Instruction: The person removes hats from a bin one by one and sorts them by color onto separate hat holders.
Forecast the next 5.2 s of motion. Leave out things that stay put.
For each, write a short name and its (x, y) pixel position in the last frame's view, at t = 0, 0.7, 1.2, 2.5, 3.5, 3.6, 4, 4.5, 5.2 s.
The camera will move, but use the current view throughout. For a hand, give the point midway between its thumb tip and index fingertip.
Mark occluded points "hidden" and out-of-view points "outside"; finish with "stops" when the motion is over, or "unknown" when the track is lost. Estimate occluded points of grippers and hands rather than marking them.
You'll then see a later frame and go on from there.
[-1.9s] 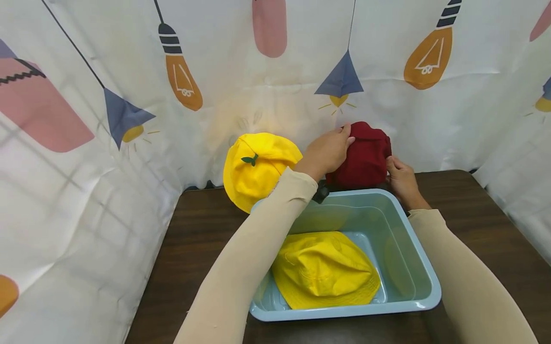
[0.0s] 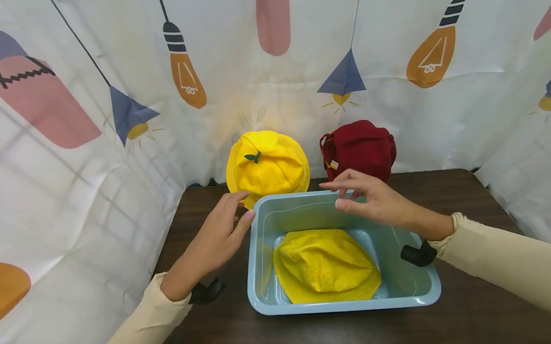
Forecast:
plain yellow bucket hat: (325, 265) (325, 265) (325, 266) (328, 238) (283, 149) (280, 145) (267, 133) (256, 139) (259, 159)
left hand: (244, 204) (250, 224) stops
right hand: (323, 196) (299, 245) (303, 253) (329, 201) (273, 98) (265, 95) (246, 80) (237, 91) (243, 122)

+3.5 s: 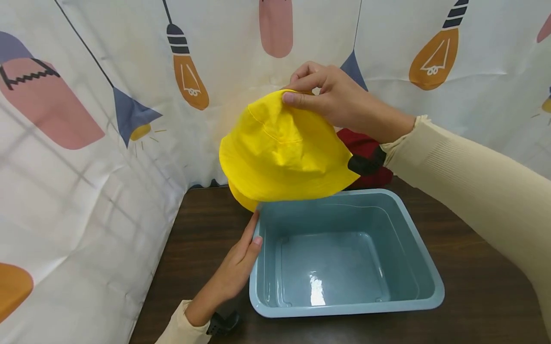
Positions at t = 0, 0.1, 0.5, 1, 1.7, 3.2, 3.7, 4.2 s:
plain yellow bucket hat: (286, 151) (282, 147) (269, 134) (258, 140) (261, 160) (265, 162) stops
left hand: (249, 224) (249, 225) (249, 225) (249, 226) (249, 225) (228, 149) (223, 156) (225, 159)
right hand: (276, 100) (268, 97) (249, 82) (240, 93) (246, 123) (280, 152) (283, 157) (283, 158)

